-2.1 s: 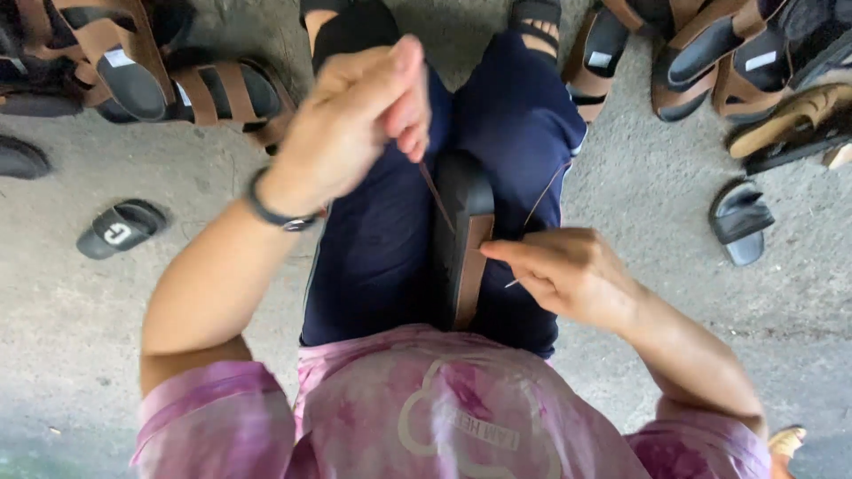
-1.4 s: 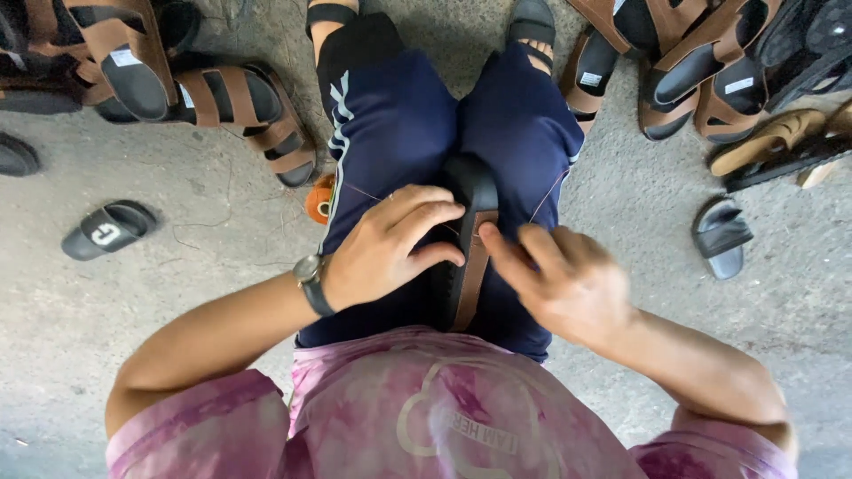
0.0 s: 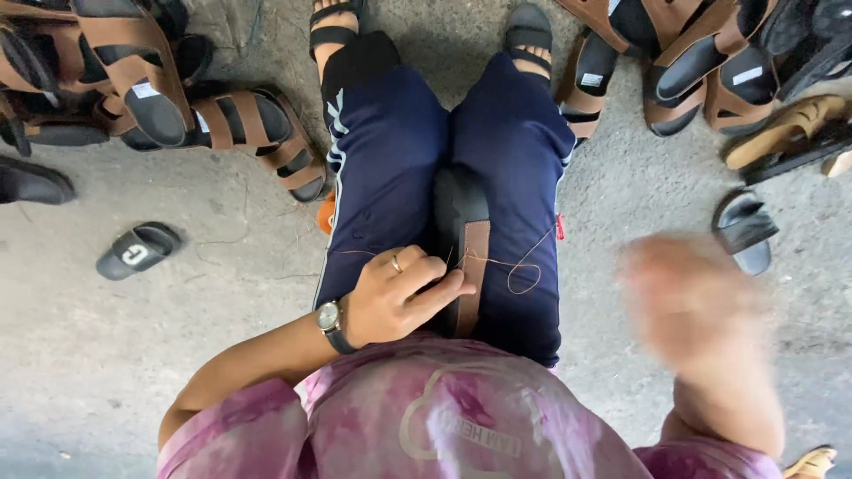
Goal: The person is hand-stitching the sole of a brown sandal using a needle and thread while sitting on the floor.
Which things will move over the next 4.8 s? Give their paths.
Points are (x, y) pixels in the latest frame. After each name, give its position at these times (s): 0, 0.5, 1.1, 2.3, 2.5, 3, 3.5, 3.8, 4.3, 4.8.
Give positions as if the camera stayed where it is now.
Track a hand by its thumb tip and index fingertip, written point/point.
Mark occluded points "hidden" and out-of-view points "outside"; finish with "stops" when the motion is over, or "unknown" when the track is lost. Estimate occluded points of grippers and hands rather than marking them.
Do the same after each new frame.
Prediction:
brown sandal with black sole: (463, 247) (465, 253) (460, 241) (444, 235) (452, 234) (460, 235) (465, 242) stops
metal stitching needle: (450, 255) (471, 268) (497, 284) (472, 234) (450, 230) (482, 241) (507, 260) (598, 223) (498, 248) (491, 247)
orange-brown thread: (513, 266) (513, 236) (432, 187) (425, 253) (447, 245) (364, 237) (517, 223) stops
left hand: (472, 284)/(457, 276) (461, 278)/(434, 219) (402, 70)/(402, 130) (413, 268)/(435, 267) (455, 264)/(440, 230) (468, 266)/(466, 272) (488, 274)/(459, 276) (465, 282)/(453, 281) (478, 255)/(462, 272) (456, 258)/(454, 268)
right hand: (655, 292)/(651, 280) (817, 233)/(791, 205) (501, 252)/(484, 248) (487, 250)/(493, 230) (483, 238)/(466, 221) (521, 240)/(505, 241) (546, 263)/(529, 254) (599, 236)/(609, 217) (530, 250)/(521, 254) (523, 250)/(507, 253)

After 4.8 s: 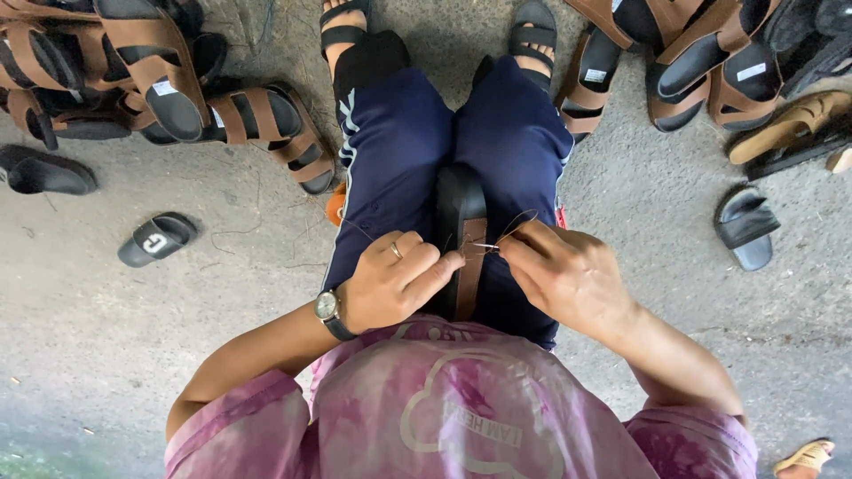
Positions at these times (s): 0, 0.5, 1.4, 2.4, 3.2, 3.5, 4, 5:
brown sandal with black sole: (462, 239) (462, 238) (453, 230) (441, 221) (460, 228) (463, 228) (464, 224) (454, 225)
metal stitching needle: (486, 245) (509, 257) (466, 217) (465, 220) (503, 254) (524, 228) (532, 238) (452, 209)
orange-brown thread: (513, 224) (500, 222) (430, 213) (426, 245) (488, 247) (501, 213) (427, 155) (359, 190)
left hand: (452, 255)/(451, 265) (438, 254)/(407, 262) (441, 245)/(433, 186) (420, 251)/(435, 249) (441, 251)/(460, 252) (460, 249)/(421, 218) (395, 27)/(395, 91) (462, 229)/(447, 183)
right hand: (515, 248)/(500, 251) (510, 289)/(527, 213) (518, 215)/(474, 209) (477, 231)/(481, 211) (547, 268)/(526, 242) (570, 246)/(552, 189) (510, 221)/(486, 216) (492, 215)/(473, 202)

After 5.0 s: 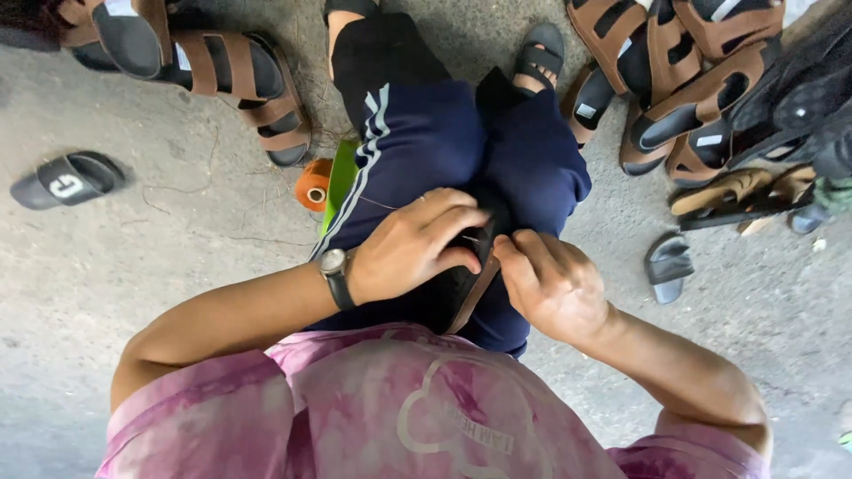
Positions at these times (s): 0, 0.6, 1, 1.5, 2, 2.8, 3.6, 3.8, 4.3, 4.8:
metal stitching needle: (473, 239) (473, 254) (510, 305) hidden hidden (514, 276) (493, 261) (488, 257) (476, 248) (475, 255)
orange-brown thread: (386, 206) (466, 256) (513, 273) (527, 265) (525, 260) (488, 176) (467, 239) (469, 237) (351, 238) (464, 261)
left hand: (487, 267)/(482, 219) (465, 266)/(462, 242) (496, 274)/(511, 266) (462, 267)/(454, 271) (473, 293)/(471, 257) (528, 52)/(521, 101) (468, 270)/(476, 229) (478, 265)/(479, 230) (470, 269)/(453, 247) (457, 273)/(454, 246)
right hand: (511, 254)/(497, 238) (532, 265)/(501, 247) (551, 297)/(531, 288) (667, 288)/(655, 274) (825, 255)/(786, 235) (498, 233)/(500, 212) (537, 261)/(500, 248) (542, 271)/(503, 248) (503, 264)/(498, 246) (527, 269)/(501, 253)

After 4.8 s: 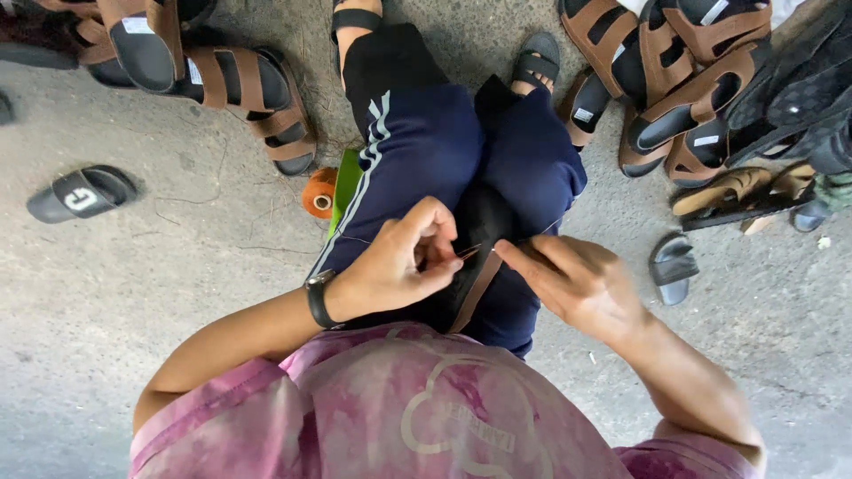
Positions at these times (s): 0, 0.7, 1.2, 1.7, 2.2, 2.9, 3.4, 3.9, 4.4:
brown sandal with black sole: (477, 259) (488, 274) (485, 269) (496, 268) (520, 267) (520, 267) (497, 282) (499, 283) (492, 300)
metal stitching needle: (477, 247) (500, 256) (626, 323) (552, 308) hidden hidden hidden hidden (506, 327)
orange-brown thread: (466, 254) (552, 244) (489, 257) (498, 261) (556, 242) (570, 288) (478, 240) (474, 242) (479, 281)
red thread snips: hidden hidden (570, 248) (570, 248) (578, 245) (588, 239) (495, 250) (497, 255) (509, 277)
left hand: (460, 267)/(456, 239) (482, 279)/(477, 272) (394, 195)/(393, 172) (470, 259)/(473, 246) (491, 248)/(494, 182) (520, 263)/(535, 264) (510, 271)/(519, 274) (495, 272)/(503, 278) (468, 290)/(464, 285)
right hand: (527, 259)/(501, 244) (518, 261)/(513, 251) (607, 321)/(612, 308) (544, 284)/(535, 268) (544, 227)/(568, 219) (611, 240)/(614, 230) (510, 263)/(522, 240) (517, 264)/(524, 248) (525, 297)/(530, 281)

